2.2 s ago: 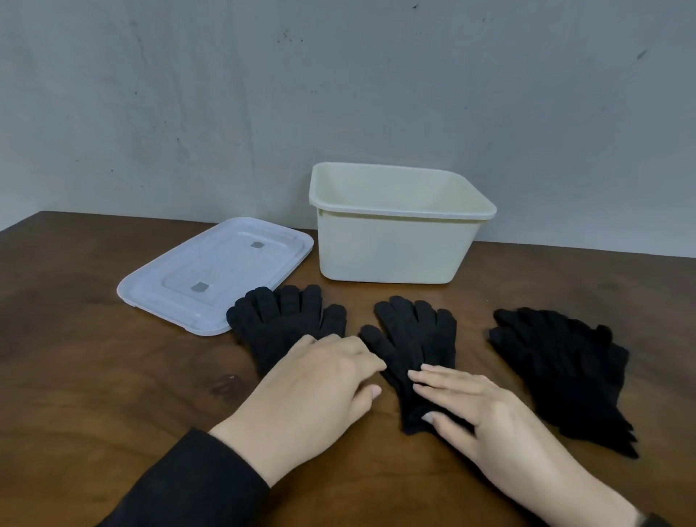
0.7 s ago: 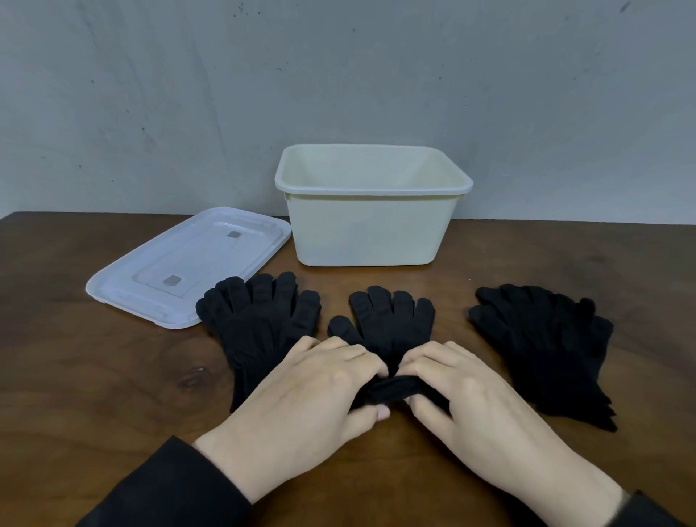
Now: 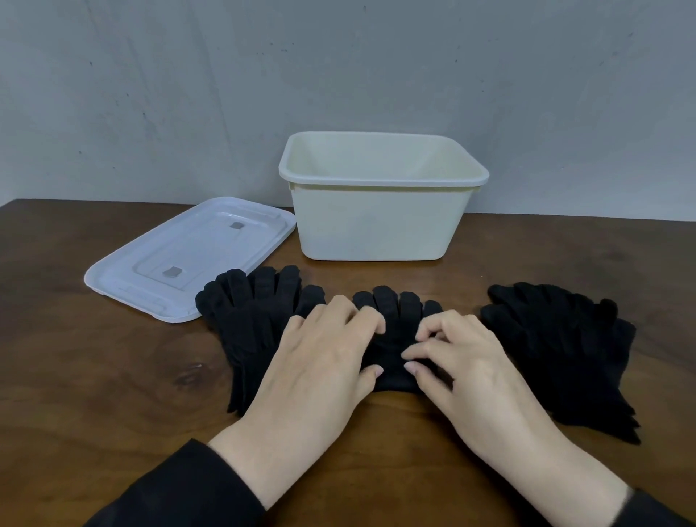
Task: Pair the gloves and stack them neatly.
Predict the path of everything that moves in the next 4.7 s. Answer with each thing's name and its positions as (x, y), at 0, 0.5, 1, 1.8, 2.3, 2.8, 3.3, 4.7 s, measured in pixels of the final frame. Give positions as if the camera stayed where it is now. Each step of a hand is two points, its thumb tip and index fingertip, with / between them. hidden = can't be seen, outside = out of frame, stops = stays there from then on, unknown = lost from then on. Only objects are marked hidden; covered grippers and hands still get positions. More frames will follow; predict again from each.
pair of black knit gloves: (396, 342) (397, 340) (397, 352) (397, 350) (399, 370) (391, 370) (419, 320) hidden
left hand: (385, 367)/(383, 330) (383, 389)/(382, 355) (384, 348)/(385, 314) (386, 392)/(384, 351) (385, 347)/(385, 327) (393, 386)/(388, 343) (296, 273)/(303, 277) (304, 288)/(266, 326)
right hand: (410, 368)/(403, 360) (409, 387)/(397, 344) (421, 353)/(416, 333) (409, 386)/(399, 343) (411, 369)/(410, 345) (401, 400)/(392, 352) (445, 346)/(417, 301) (388, 154)/(412, 175)

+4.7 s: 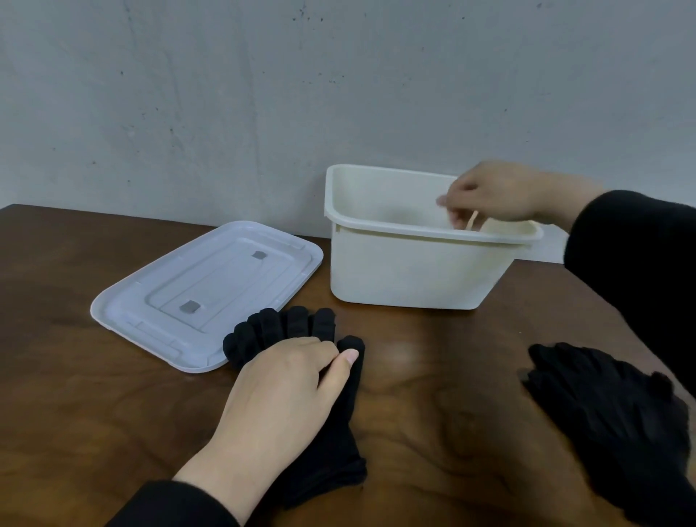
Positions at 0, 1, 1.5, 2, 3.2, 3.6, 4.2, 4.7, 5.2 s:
black knit glove: (614, 424) (632, 437) (573, 395) (451, 417) (465, 440) hidden hidden hidden hidden
black knit glove: (321, 413) (321, 413) (297, 392) (315, 418) (492, 318) (456, 412) (462, 417) (455, 416) (452, 417)
left hand: (356, 350)/(314, 394) (370, 484)/(345, 457) (357, 438)/(335, 447) (347, 382)/(325, 406) (415, 423)/(418, 418) (447, 495)/(453, 459) (465, 501)/(442, 476) (428, 468)/(458, 437) (453, 492)/(461, 417)
right hand: (439, 200)/(462, 224) (676, 451)/(661, 450) (632, 317)/(622, 329) outside/(442, 503) (526, 328)/(502, 306) (464, 494)/(442, 452) (506, 476)/(456, 443) outside/(450, 445) (481, 479)/(453, 447)

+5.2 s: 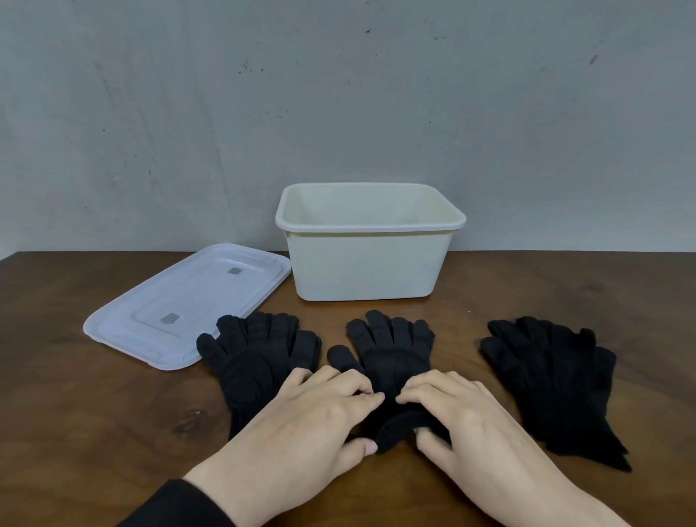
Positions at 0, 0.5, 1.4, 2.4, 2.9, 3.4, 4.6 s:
black knit glove: hidden (387, 386) (389, 388) (379, 386) (385, 384) (390, 394) (372, 179)
black knit glove: (388, 378) (387, 375) (387, 375) (379, 379) (384, 378) (390, 391) (374, 178)
left hand: (385, 436)/(396, 377) (375, 392)/(369, 408) (390, 410)/(394, 355) (341, 384)/(349, 357) (381, 403)/(381, 371) (380, 386)/(380, 368) (290, 321)/(295, 336)
right hand: (413, 426)/(389, 403) (410, 396)/(421, 415) (399, 422)/(385, 370) (401, 388)/(396, 369) (398, 408)/(384, 376) (405, 382)/(400, 373) (392, 184)/(383, 176)

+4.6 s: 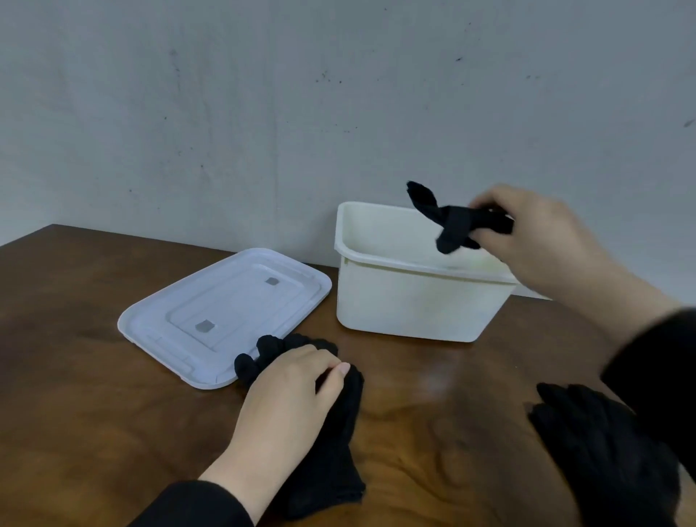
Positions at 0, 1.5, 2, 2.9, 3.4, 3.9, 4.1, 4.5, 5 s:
black knit glove: (607, 456) (607, 456) (613, 473) (450, 438) outside outside outside hidden hidden
black knit glove: (326, 429) (326, 429) (326, 429) (319, 426) (475, 448) (512, 422) (507, 343) (450, 442) (459, 441)
left hand: (346, 361)/(346, 377) (371, 384)/(329, 405) (368, 502)/(352, 440) (342, 445)/(319, 456) (441, 425)/(457, 452) (400, 444)/(418, 471) (403, 462)/(430, 471) (434, 506)/(441, 481) (440, 500)/(431, 498)
right hand: (477, 231)/(468, 221) (562, 354)/(593, 390) outside/(627, 524) (470, 453)/(454, 454) (430, 463)/(426, 393) (530, 339)/(512, 356) (535, 285)/(513, 294) (438, 505)/(415, 460) (436, 517)/(412, 451)

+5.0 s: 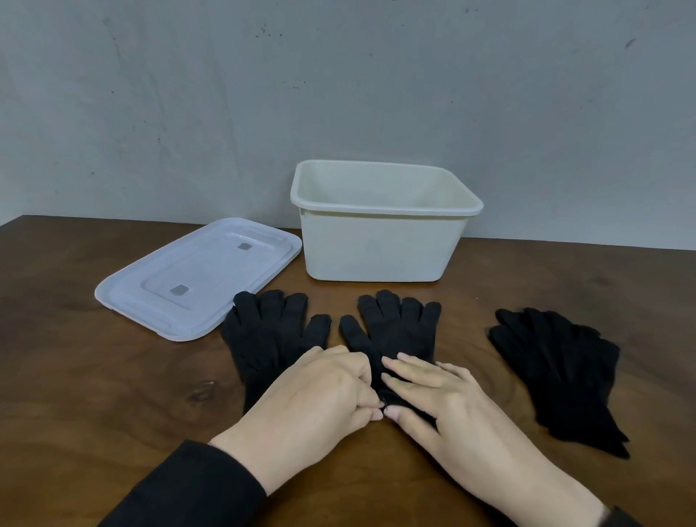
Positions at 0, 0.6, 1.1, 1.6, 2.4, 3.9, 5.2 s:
black knit glove: hidden hidden (410, 366) (399, 361) (400, 360) (402, 373) (409, 231)
black knit glove: (394, 342) (399, 352) (416, 359) (404, 351) (403, 350) (406, 366) (411, 234)
left hand: (392, 402)/(389, 405) (368, 389)/(395, 362) (395, 421)/(401, 371) (379, 359)/(365, 381) (394, 384)/(395, 337) (390, 376)/(393, 351) (297, 296)/(299, 311)
right hand: (386, 413)/(370, 369) (409, 430)/(390, 367) (412, 391)/(398, 385) (409, 370)/(421, 394) (402, 389)/(392, 353) (406, 383)/(394, 359) (467, 275)/(436, 249)

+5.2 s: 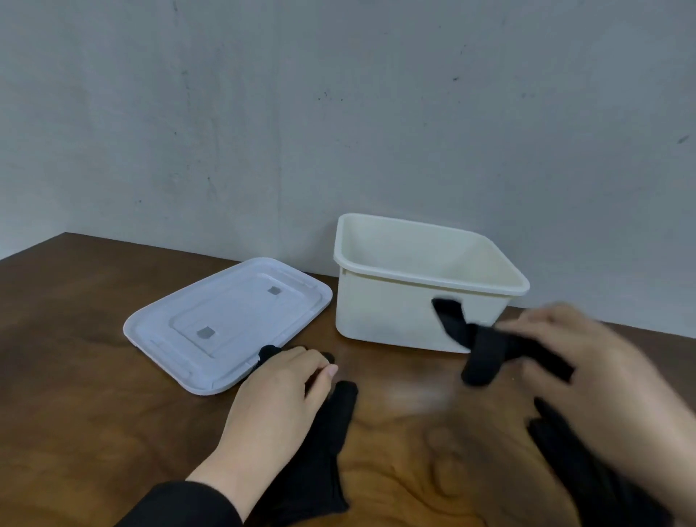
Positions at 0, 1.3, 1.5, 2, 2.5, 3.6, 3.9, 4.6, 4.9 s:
black knit glove: (587, 473) (587, 473) (587, 473) (606, 483) (509, 428) outside outside hidden hidden
black knit glove: (313, 446) (313, 446) (313, 446) (313, 446) (295, 436) (446, 447) (490, 446) (436, 448) (438, 449)
left hand: (334, 366)/(333, 381) (338, 375)/(312, 399) (358, 397)/(315, 415) outside/(334, 481) (338, 501)/(320, 496) (420, 463)/(439, 474) (408, 455)/(377, 484) outside/(440, 488) outside/(430, 476)
right hand: (523, 371)/(493, 341) (508, 258)/(549, 288) (596, 451)/(612, 463) outside (575, 375)/(562, 399) (467, 447)/(445, 417) (513, 372)/(506, 381) outside/(416, 484) (437, 526)/(416, 495)

